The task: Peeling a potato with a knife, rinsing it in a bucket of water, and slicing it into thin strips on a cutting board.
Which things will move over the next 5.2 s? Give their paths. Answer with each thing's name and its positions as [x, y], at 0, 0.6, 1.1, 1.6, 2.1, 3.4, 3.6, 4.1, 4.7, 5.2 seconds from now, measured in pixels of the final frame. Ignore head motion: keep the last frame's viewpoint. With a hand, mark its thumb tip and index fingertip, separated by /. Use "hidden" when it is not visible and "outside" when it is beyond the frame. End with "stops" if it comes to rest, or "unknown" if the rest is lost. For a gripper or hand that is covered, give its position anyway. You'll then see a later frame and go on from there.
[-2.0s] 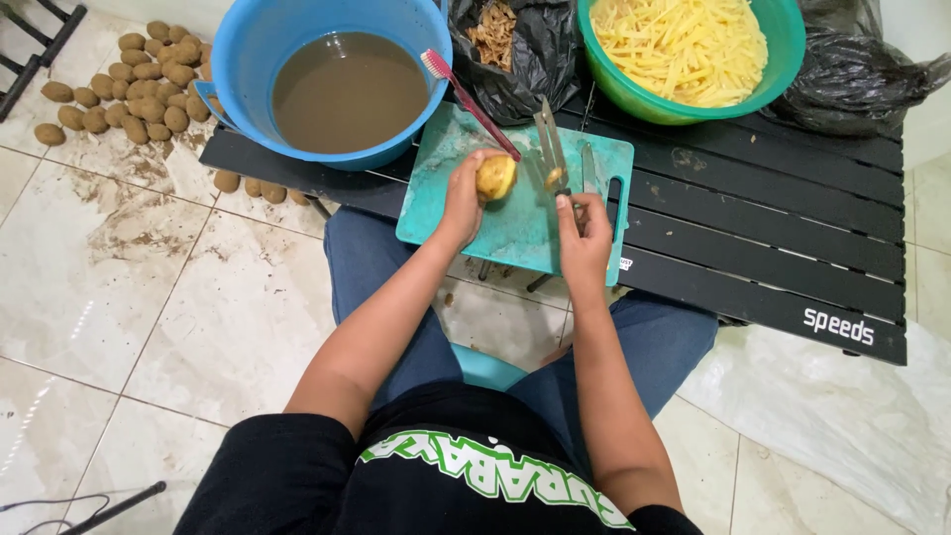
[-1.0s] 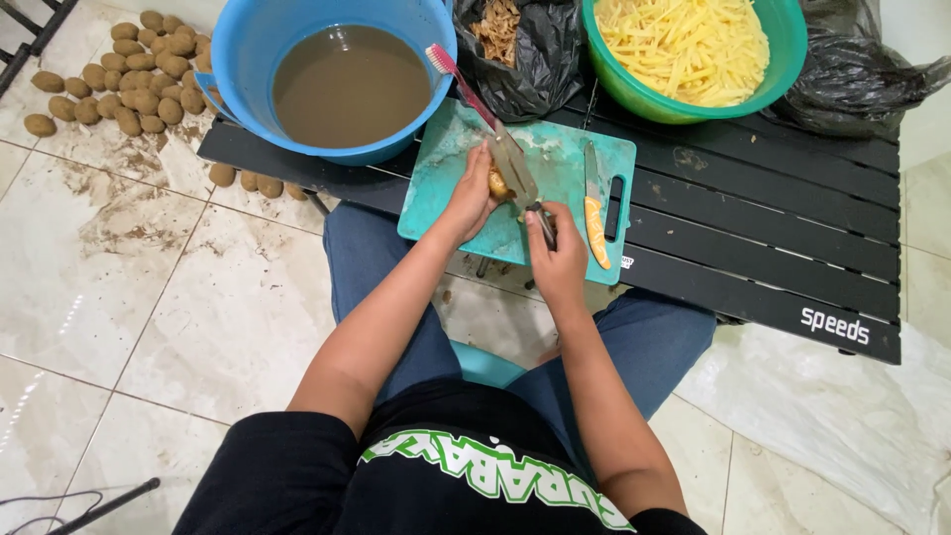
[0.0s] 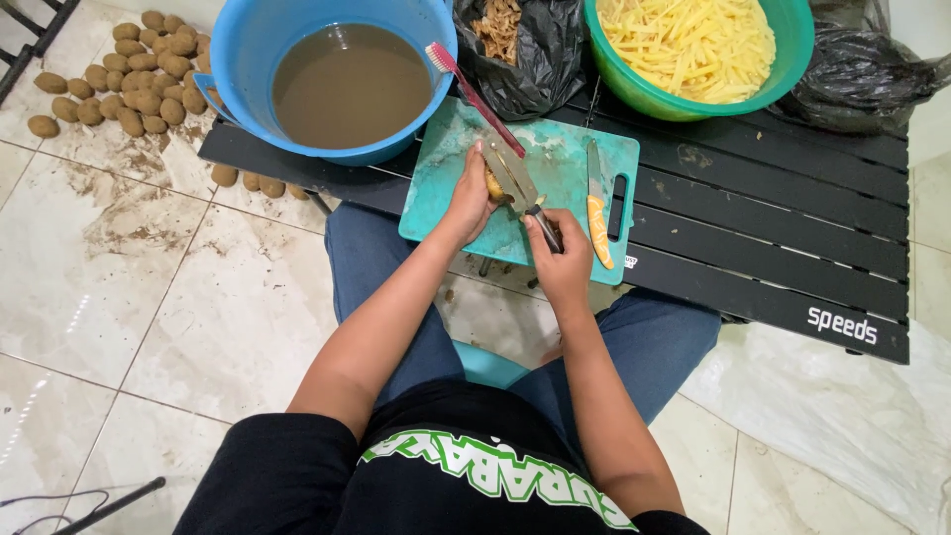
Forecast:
metal peeler knife with dark handle: [522, 192] [523, 194] [527, 193] [549, 174] [531, 196] [539, 189] [544, 185] [532, 197] [545, 186] [535, 194]
left hand: [476, 142]/[493, 141] [478, 139]/[495, 149] [485, 146]/[498, 156] [499, 150]/[522, 153] [486, 157]/[496, 147] [496, 155]/[515, 151] [498, 157]/[519, 155] [488, 152]/[508, 149] [497, 157]/[519, 151] [487, 151]/[510, 149]
right hand: [531, 214]/[537, 222] [529, 215]/[537, 225] [532, 214]/[539, 226] [557, 202]/[559, 214] [540, 216]/[548, 232] [544, 214]/[553, 230] [552, 212]/[557, 228] [538, 219]/[550, 236] [555, 213]/[561, 232] [541, 217]/[553, 236]

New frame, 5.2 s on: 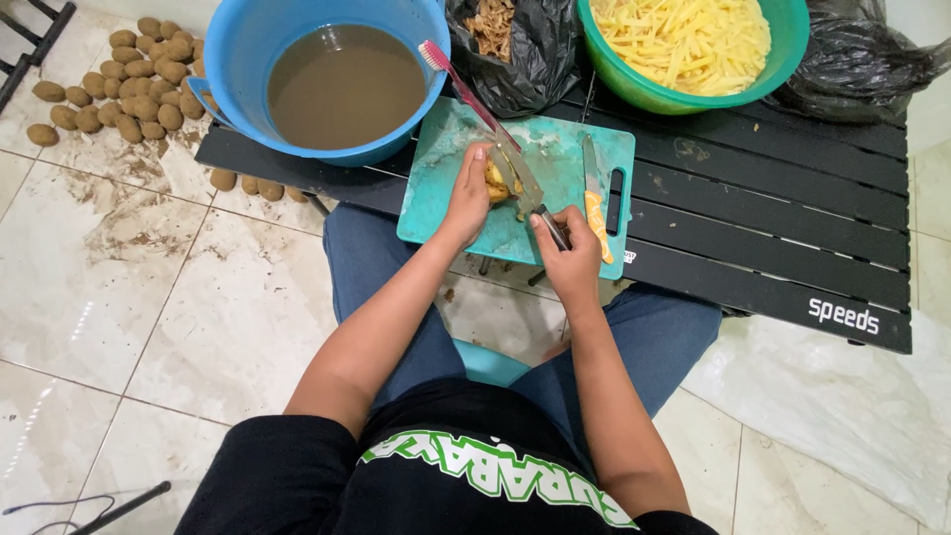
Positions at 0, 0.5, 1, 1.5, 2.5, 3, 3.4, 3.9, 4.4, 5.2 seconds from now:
partly peeled potato: [499, 178] [503, 170] [535, 180] [540, 176] [502, 163] [506, 162] [505, 161] [505, 164] [507, 172] [506, 178]
metal peeler knife with dark handle: [529, 192] [567, 168] [569, 151] [581, 143] [538, 176] [523, 190] [525, 190] [525, 188] [529, 183] [531, 183]
left hand: [480, 150]/[504, 146] [487, 151]/[499, 142] [534, 207]/[531, 161] [521, 187]/[523, 157] [486, 139]/[511, 153] [483, 136]/[516, 148] [481, 134]/[514, 151] [483, 137]/[513, 152] [488, 140]/[515, 162] [495, 148]/[498, 161]
right hand: [536, 214]/[549, 233] [569, 200]/[571, 217] [525, 196]/[560, 177] [534, 195]/[572, 178] [553, 207]/[555, 202] [534, 213]/[544, 207] stops

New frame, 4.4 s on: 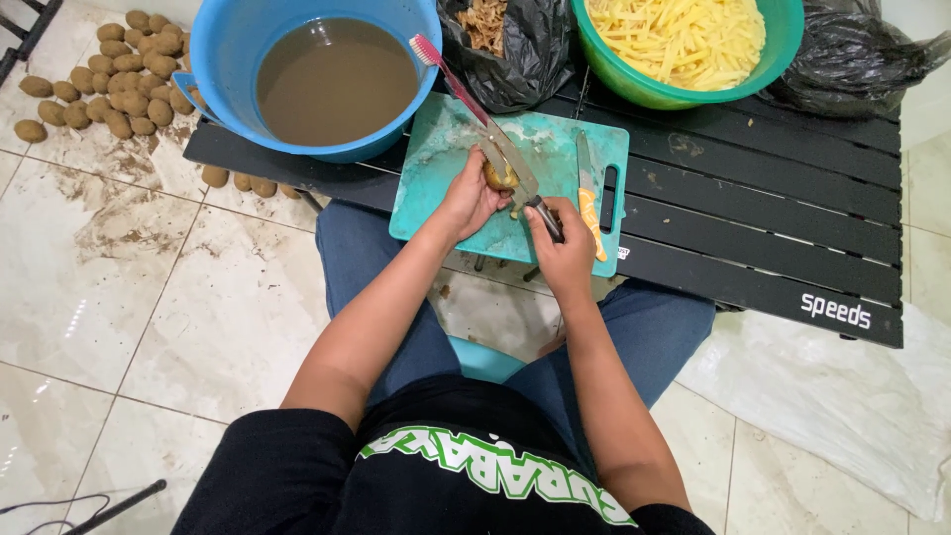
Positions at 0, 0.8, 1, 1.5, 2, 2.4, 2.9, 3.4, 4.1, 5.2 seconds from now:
partly peeled potato: [501, 169] [500, 175] [501, 175] [502, 176] [494, 164] [496, 163] [499, 174] [498, 174] [498, 173] [484, 149]
left hand: [482, 136]/[509, 159] [489, 145]/[492, 158] [487, 145]/[491, 157] [488, 145]/[491, 157] [476, 137]/[493, 138] [475, 139]/[492, 145] [482, 146]/[500, 151] [482, 143]/[496, 151] [484, 143]/[499, 151] [458, 133]/[499, 132]

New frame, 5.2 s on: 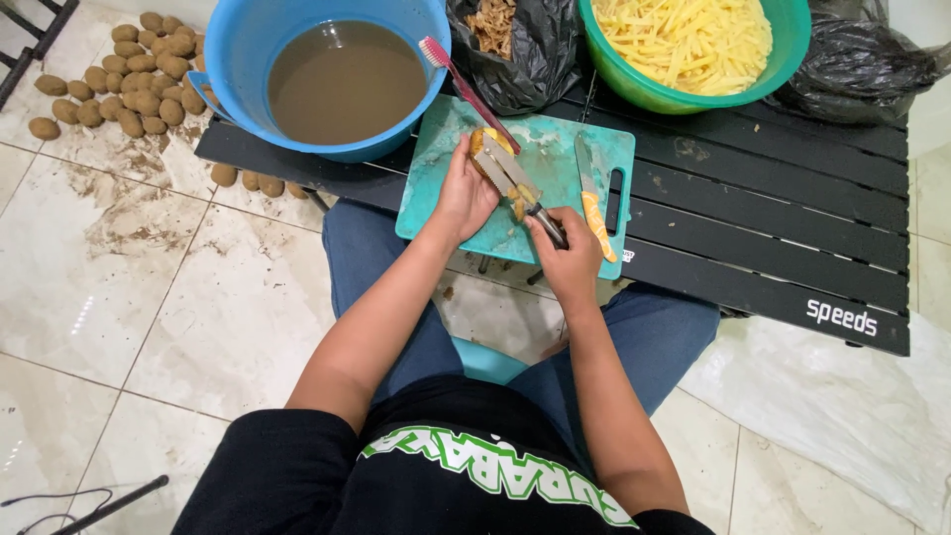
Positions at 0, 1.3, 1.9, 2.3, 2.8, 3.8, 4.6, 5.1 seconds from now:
partly peeled potato: [489, 152] [496, 167] [492, 162] [493, 160] [497, 166] [513, 179] [494, 164] [498, 169]
metal peeler knife with dark handle: [519, 192] [529, 185] [521, 190] [520, 194] [524, 193] [544, 172] [523, 193] [526, 191]
left hand: [464, 136]/[504, 136] [478, 144]/[504, 155] [467, 144]/[504, 142] [463, 142]/[502, 139] [472, 143]/[505, 153] [498, 152]/[514, 154] [469, 135]/[506, 150] [479, 140]/[503, 158]
right hand: [530, 216]/[542, 220] [539, 213]/[551, 222] [532, 214]/[544, 223] [529, 216]/[543, 227] [531, 214]/[546, 227] [548, 200]/[557, 216] [530, 215]/[544, 229] [529, 212]/[546, 227]

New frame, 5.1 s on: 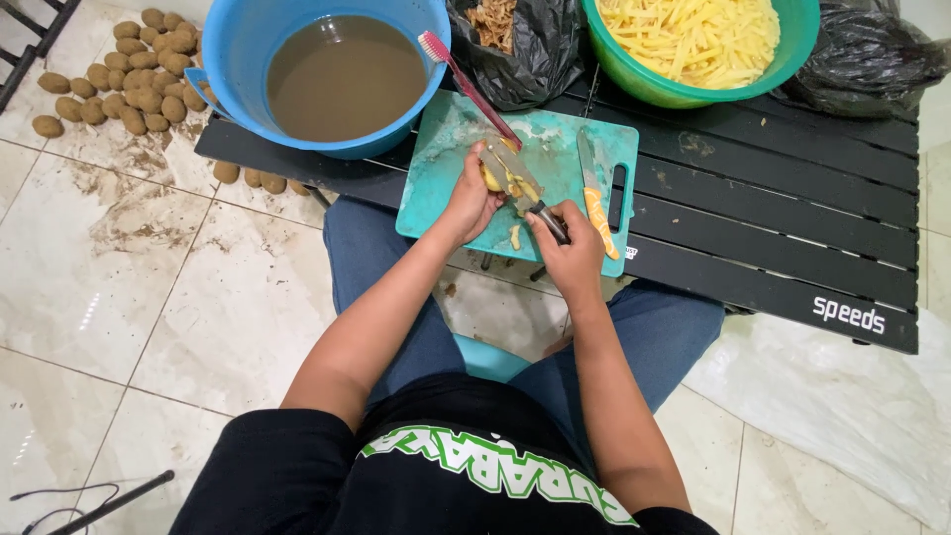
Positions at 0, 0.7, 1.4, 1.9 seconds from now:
left hand: [478, 137]/[503, 155] [471, 143]/[494, 140] [479, 150]/[507, 127] [483, 157]/[512, 139]

